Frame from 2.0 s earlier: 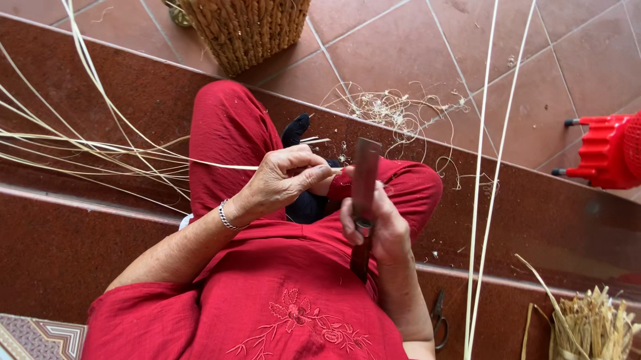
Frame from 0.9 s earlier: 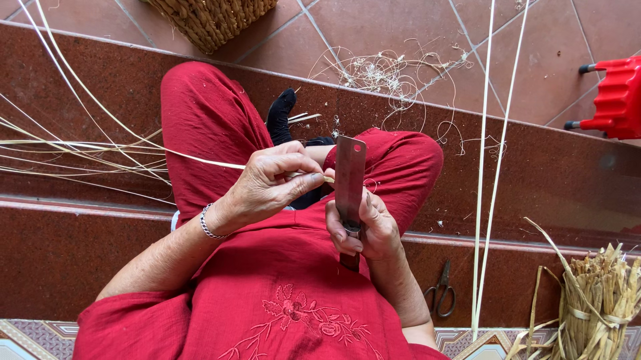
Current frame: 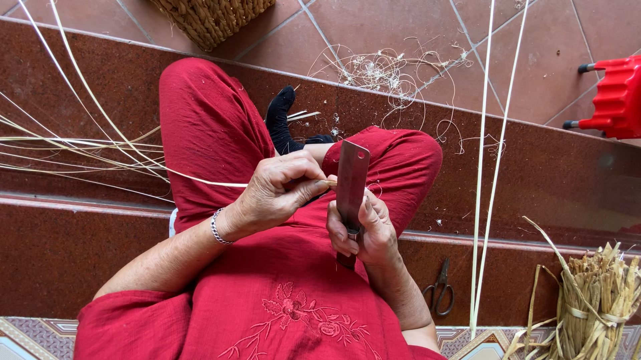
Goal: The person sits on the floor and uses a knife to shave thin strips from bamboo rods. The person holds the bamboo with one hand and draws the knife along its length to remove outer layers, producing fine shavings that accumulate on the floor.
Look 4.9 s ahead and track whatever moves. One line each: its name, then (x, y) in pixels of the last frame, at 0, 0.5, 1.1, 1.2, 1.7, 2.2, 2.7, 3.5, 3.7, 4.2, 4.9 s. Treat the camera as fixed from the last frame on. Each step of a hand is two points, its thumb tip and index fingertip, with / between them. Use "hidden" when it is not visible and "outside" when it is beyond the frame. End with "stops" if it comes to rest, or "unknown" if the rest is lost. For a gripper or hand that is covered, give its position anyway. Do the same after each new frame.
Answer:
right hand: (369, 205)/(333, 178) (366, 203)/(330, 178) (370, 204)/(330, 180) (372, 205)/(331, 181) (370, 198)/(328, 179) (362, 198)/(327, 177) (363, 189)/(334, 176) (371, 193)/(324, 183) (366, 187)/(325, 181) (365, 187)/(326, 182) (371, 190)/(328, 182)

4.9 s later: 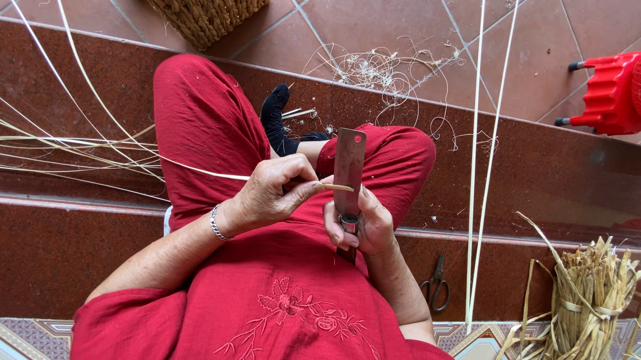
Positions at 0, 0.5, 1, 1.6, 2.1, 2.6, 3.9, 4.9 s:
knife with wooden handle: (348, 196) (344, 194) (346, 191) (372, 233) hidden hidden (424, 167) (402, 136)
long thin bamboo strip: (214, 175) (220, 180) (225, 181) (235, 170) (238, 190) (195, 185) (184, 229) (205, 181)
left hand: (321, 188)/(309, 185) (323, 186)/(314, 184) (328, 182)/(317, 182) (326, 238)/(337, 237) (276, 322)/(287, 321) (285, 342)/(278, 322) (331, 247)/(308, 242) (326, 194)/(324, 188)
right hand: (367, 187)/(324, 180) (365, 186)/(327, 180) (367, 183)/(332, 177) (402, 228)/(356, 239) outside unknown

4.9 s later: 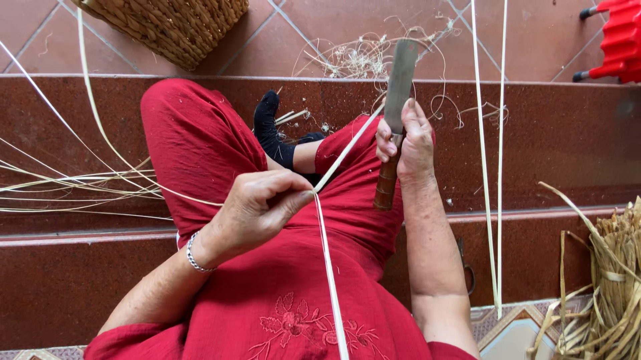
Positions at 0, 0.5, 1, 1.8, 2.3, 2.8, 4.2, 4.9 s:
knife with wooden handle: (395, 124) (445, 123) (345, 180) (340, 131) (346, 109) (351, 94) (347, 133) (365, 137)
long thin bamboo strip: (195, 200) (185, 185) (203, 174) (179, 144) (160, 152) (165, 129) (98, 139) outside
left hand: (312, 198)/(310, 193) (296, 171)/(298, 169) (311, 170)/(303, 168) (298, 138)/(299, 132) (295, 124)/(298, 125) (288, 114)/(293, 115) (305, 141)/(304, 131) (209, 315)/(212, 304)
right hand: (414, 103)/(393, 104) (468, 112)/(431, 88) (363, 164)/(331, 166) (357, 99)/(325, 105) (358, 71)/(343, 83) (361, 62)/(348, 68) (368, 115)/(320, 119) outside

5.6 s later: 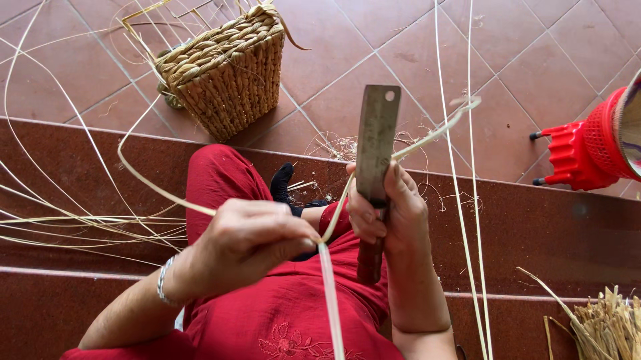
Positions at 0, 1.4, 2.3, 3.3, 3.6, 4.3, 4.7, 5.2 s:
knife with wooden handle: (374, 182) (353, 152) (315, 195) (334, 176) (337, 177) (324, 171) (318, 182) (298, 318)
long thin bamboo strip: (185, 203) (178, 191) (170, 208) (185, 215) (187, 209) (253, 148) (190, 198) (157, 263)
left hand: (305, 245)/(308, 234) (282, 199)/(285, 198) (283, 187)/(280, 187) (275, 189)/(278, 190) (274, 192)/(276, 191) (255, 151)/(256, 152) (285, 173)/(288, 169) (252, 333)/(263, 325)
right hand: (402, 165)/(354, 163) (364, 126)/(345, 129) (327, 170)/(295, 174) (338, 153)/(321, 158) (343, 155)/(330, 161) (337, 146)/(305, 144) (336, 159)/(300, 160) (346, 309)/(334, 323)

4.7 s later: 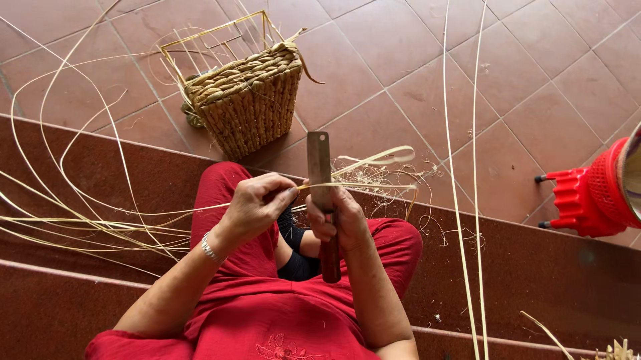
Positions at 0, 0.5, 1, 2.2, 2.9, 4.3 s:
knife with wooden handle: (324, 202) (297, 325) (365, 273) (368, 187) (371, 194) (336, 213)
long thin bamboo strip: (205, 208) (176, 259) (275, 300) (207, 239) (204, 226) (216, 206)
left hand: (294, 191)/(296, 188) (253, 334)/(265, 326) (245, 304)/(266, 278) (308, 241)/(312, 235) (299, 230)/(303, 227) (296, 211)/(301, 208)
right hand: (341, 182)/(308, 181) (342, 319)/(330, 333) (398, 275)/(339, 285) (388, 165)/(354, 164) (383, 171)/(368, 174) (350, 189)/(320, 192)

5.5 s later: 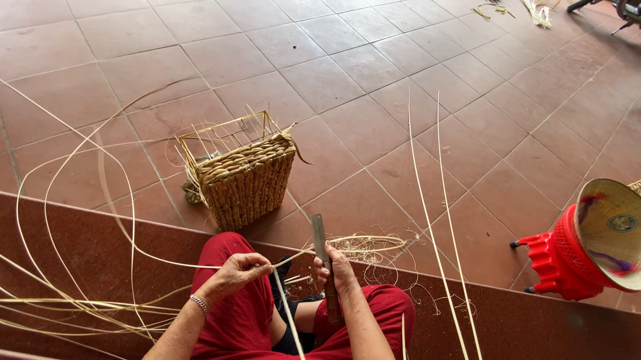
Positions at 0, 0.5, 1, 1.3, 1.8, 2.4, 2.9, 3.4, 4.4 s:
knife with wooden handle: (324, 263) (328, 253) (316, 254) (326, 280) (336, 279) (348, 277) (335, 262) (332, 251) (338, 255)
long thin bamboo strip: (198, 266) (248, 239) (210, 251) (204, 259) (350, 293) (310, 315) (301, 292) (298, 288) (211, 284)
left hand: (269, 269)/(273, 269) (242, 246)/(247, 246) (292, 243)/(293, 236) (299, 281)/(301, 272) outside/(273, 354) (298, 310)/(304, 298) (295, 295)/(299, 289) (296, 288)/(296, 284) (290, 288)/(289, 288)
right hand: (328, 243)/(320, 249) (340, 231)/(316, 229) (325, 234)/(300, 238) (345, 267)/(311, 281) outside (370, 266)/(328, 272) (350, 241)/(320, 244) (345, 231)/(319, 232) (346, 236)/(336, 239)

